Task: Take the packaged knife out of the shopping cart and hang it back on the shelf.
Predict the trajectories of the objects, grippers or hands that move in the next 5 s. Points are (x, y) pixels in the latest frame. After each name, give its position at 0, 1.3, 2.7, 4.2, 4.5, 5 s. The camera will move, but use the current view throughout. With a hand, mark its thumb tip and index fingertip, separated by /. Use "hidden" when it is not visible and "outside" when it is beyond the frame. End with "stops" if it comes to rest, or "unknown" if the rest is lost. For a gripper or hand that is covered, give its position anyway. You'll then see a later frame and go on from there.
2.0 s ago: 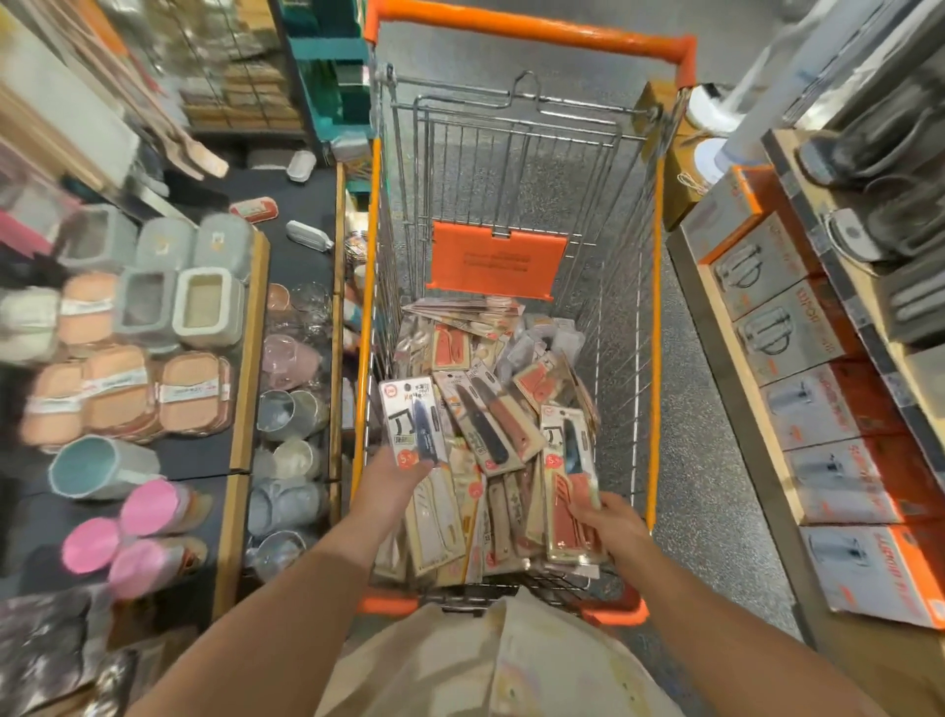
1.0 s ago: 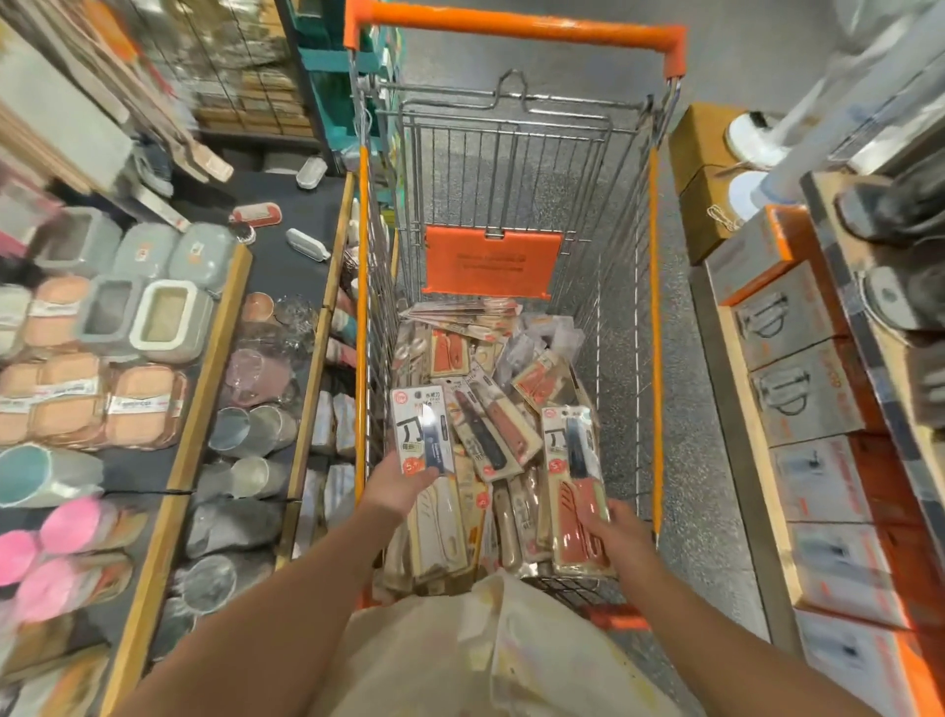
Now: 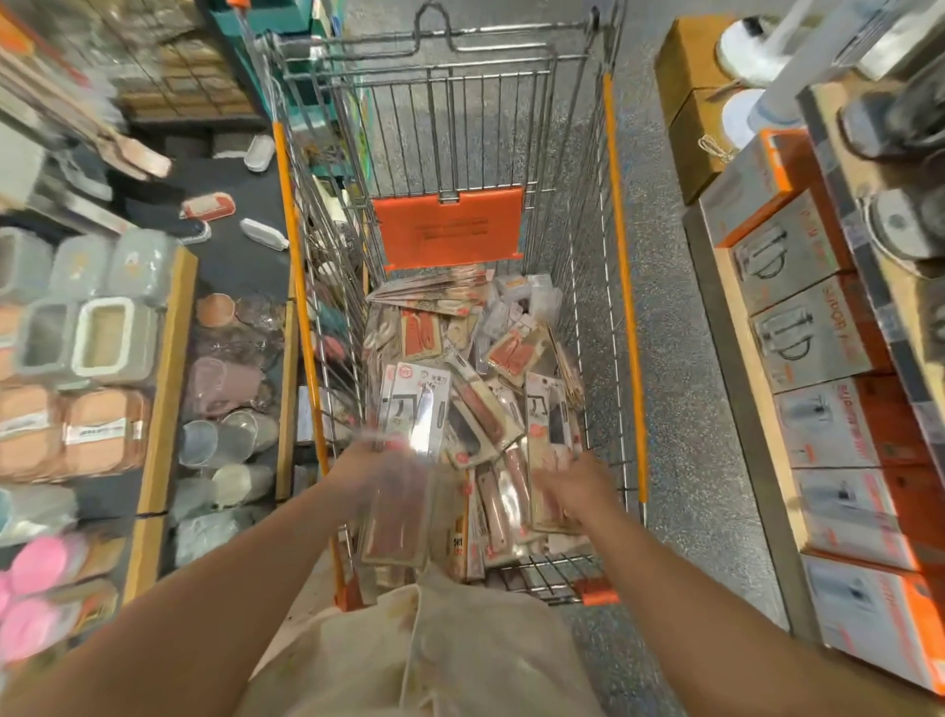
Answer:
packaged pale pink knife: (552, 451) (366, 436) (254, 520) hidden hidden hidden
left hand: (429, 451)/(411, 452) (367, 426)/(358, 411) (260, 500)/(253, 478) unknown
right hand: (532, 473)/(561, 472) (418, 398)/(395, 435) (375, 483)/(440, 444) unknown

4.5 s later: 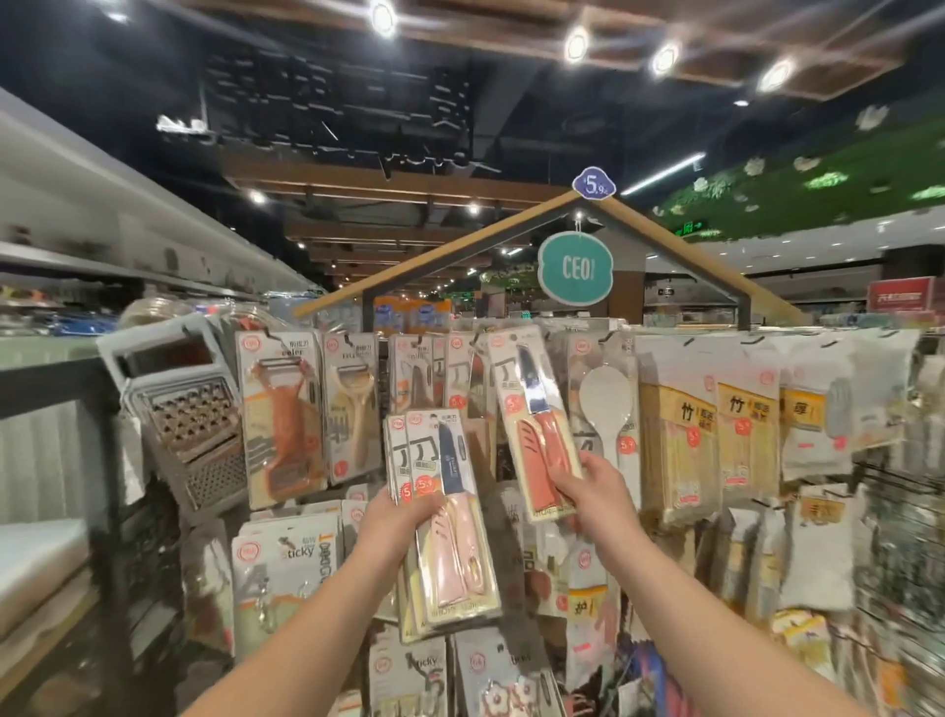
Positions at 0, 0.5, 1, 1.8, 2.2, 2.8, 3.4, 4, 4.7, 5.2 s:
packaged coral-handled knife: hidden hidden hidden hidden (393, 490) (387, 494) (390, 496) (411, 495) (500, 427) (490, 415)
packaged pale pink knife: (450, 514) (419, 491) (419, 485) (421, 488) (462, 434) (485, 416) (469, 416) (469, 413) hidden hidden
packaged coral-handled knife: (533, 421) (496, 407) (491, 416) (462, 403) hidden hidden hidden hidden hidden hidden
left hand: (445, 500)/(436, 485) (412, 477)/(401, 464) (412, 470)/(401, 457) (411, 476)/(400, 463) (386, 453)/(386, 452) (379, 457)/(380, 451) (381, 460)/(380, 452) (407, 468)/(397, 459) (394, 443)/(402, 451) (389, 435)/(394, 444)
right hand: (548, 462)/(551, 456) (514, 439)/(515, 437) (511, 448)/(507, 449) (421, 513)/(433, 489) (478, 448)/(476, 450) (503, 426)/(503, 424) (480, 422)/(490, 428) (408, 526)/(426, 508) (512, 429)/(513, 434) (498, 409)/(497, 430)

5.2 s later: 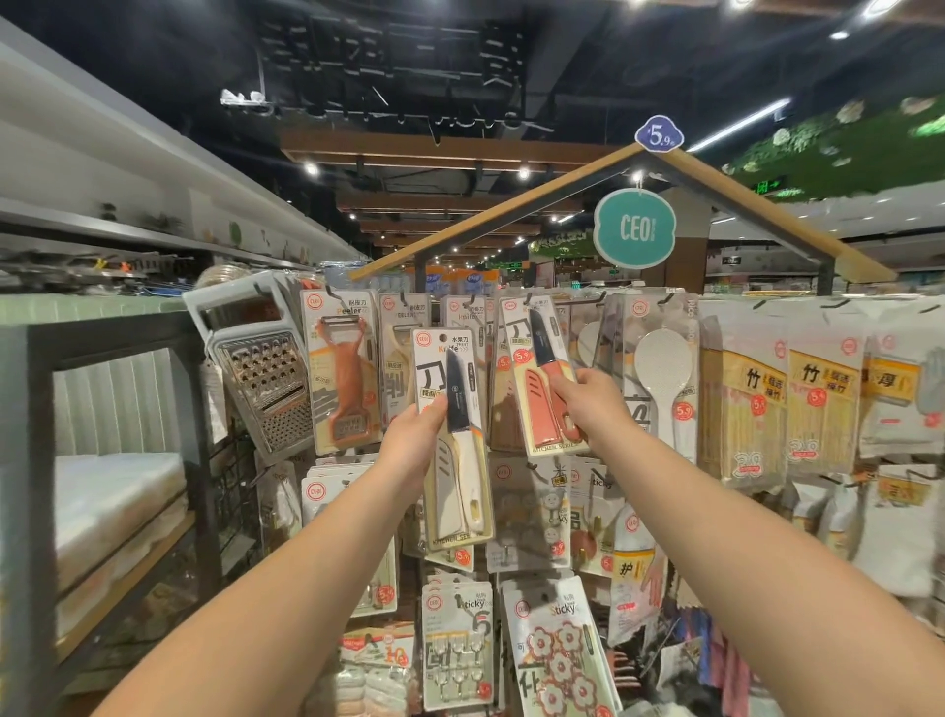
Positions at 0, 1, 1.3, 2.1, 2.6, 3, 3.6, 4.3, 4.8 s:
packaged white-handled knife: (452, 436) (521, 392) (540, 375) (506, 372) hidden hidden hidden hidden hidden
packaged coral-handled knife: (542, 374) (515, 375) (507, 375) hidden hidden hidden hidden hidden hidden
left hand: (443, 389)/(447, 400) (475, 400)/(479, 397) (476, 405)/(483, 404) (511, 500)/(515, 509) outside unknown
right hand: (550, 369)/(548, 390) (533, 433)/(530, 421) (549, 407)/(546, 403) (583, 481)/(615, 459) outside unknown

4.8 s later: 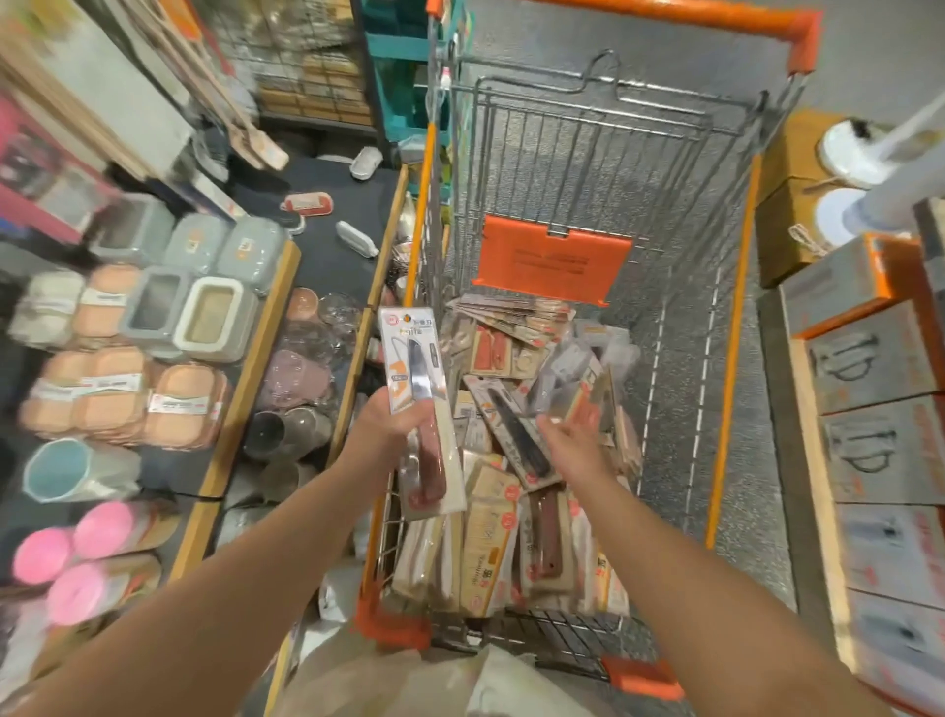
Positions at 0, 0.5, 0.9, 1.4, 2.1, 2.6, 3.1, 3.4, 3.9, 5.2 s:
packaged mauve-handled folding knife: (422, 411) (432, 447) (473, 458) (479, 450) (474, 472) hidden hidden hidden hidden hidden
packaged dark-handled folding knife: (517, 433) (540, 447) (524, 453) (461, 472) (455, 493) (476, 481) hidden hidden hidden hidden
packaged mauve-handled folding knife: (546, 517) (546, 517) (544, 514) (542, 508) (562, 500) (527, 470) (466, 483) (444, 499) (481, 491) hidden
packaged beige-handled folding knife: hidden hidden hidden hidden hidden hidden (527, 510) (528, 516) (582, 492) hidden
left hand: (436, 403)/(440, 398) (443, 442)/(446, 432) (488, 431)/(506, 439) (484, 460)/(478, 446) (481, 486)/(473, 468) (507, 462)/(505, 441) (489, 481)/(474, 460) (465, 495)/(443, 483) (507, 481)/(482, 465) unknown
right hand: (540, 411)/(545, 427) (537, 471)/(548, 476) (544, 510)/(531, 495) (561, 511)/(560, 523) (575, 539)/(578, 537) (547, 516)/(543, 488) (567, 507)/(554, 521) (523, 518)/(525, 531) (600, 518)/(592, 528) unknown

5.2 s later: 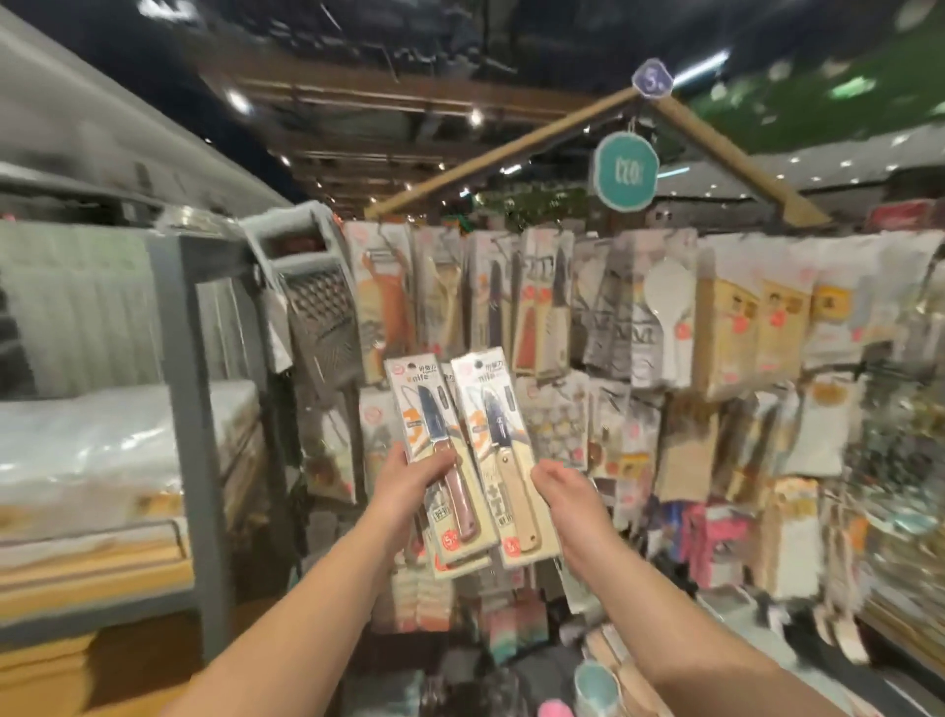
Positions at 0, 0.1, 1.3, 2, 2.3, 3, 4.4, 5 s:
packaged dark-handled folding knife: hidden hidden hidden (493, 385) (499, 355) (434, 360) (495, 368) (549, 311)
packaged mauve-handled folding knife: (440, 461) (429, 437) (438, 340) (481, 330) (545, 283) (539, 290) (515, 292) hidden
packaged beige-handled folding knife: (505, 455) (499, 433) (522, 308) (519, 289) hidden hidden hidden hidden
left hand: (455, 456)/(438, 443) (442, 434)/(427, 422) (446, 331)/(431, 323) (493, 325)/(484, 323) (504, 338)/(498, 330) (441, 334)/(430, 329) (490, 339)/(489, 347) (468, 354)/(468, 345)
right hand: (528, 467)/(518, 472) (524, 440)/(513, 446) (540, 310)/(530, 319) (510, 372)/(515, 366) (545, 334)/(550, 331) (558, 327)/(555, 322) (509, 413)/(524, 415) (558, 355)/(558, 352)

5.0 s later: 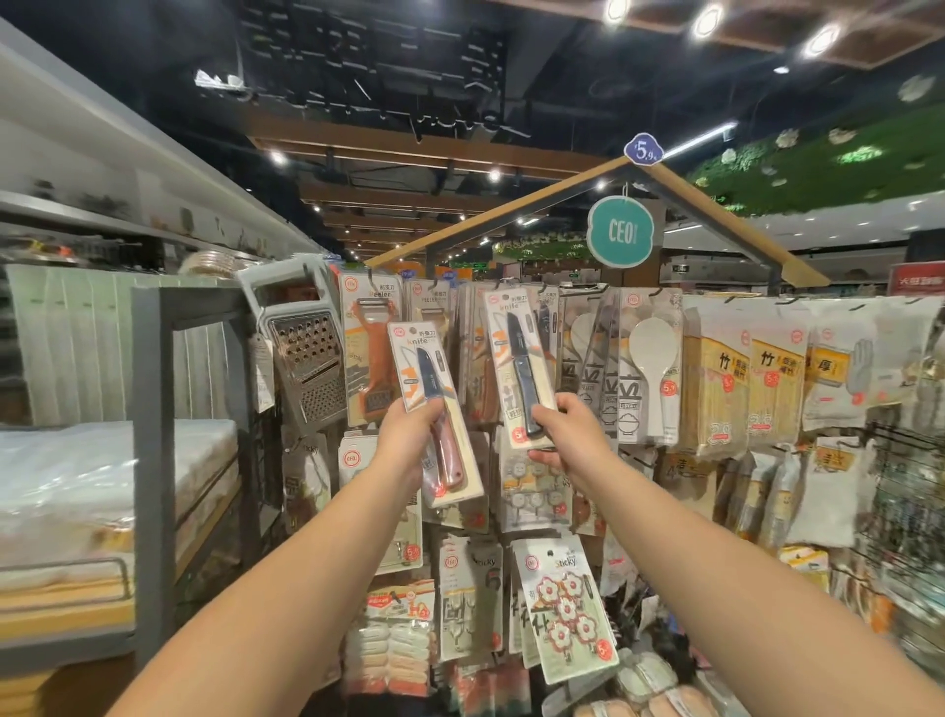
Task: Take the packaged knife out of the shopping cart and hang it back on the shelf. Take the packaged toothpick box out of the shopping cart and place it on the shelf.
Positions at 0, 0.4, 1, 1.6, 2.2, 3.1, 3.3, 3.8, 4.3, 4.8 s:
packaged mauve-handled folding knife: (433, 414) (417, 412) (436, 410) (506, 385) (514, 353) (481, 350) (481, 350) hidden hidden hidden
packaged dark-handled folding knife: (521, 367) (509, 348) (484, 352) hidden hidden hidden hidden hidden hidden hidden
left hand: (442, 405)/(443, 396) (421, 402)/(420, 392) (443, 403)/(442, 396) (488, 374)/(506, 378) (454, 383)/(456, 386) (504, 433)/(511, 440) (637, 531)/(644, 540) outside outside outside
right hand: (533, 410)/(533, 407) (520, 377)/(524, 380) (501, 435)/(503, 447) (516, 435)/(509, 430) (523, 399)/(517, 393) (561, 476)/(566, 476) (698, 610)/(697, 608) outside outside unknown

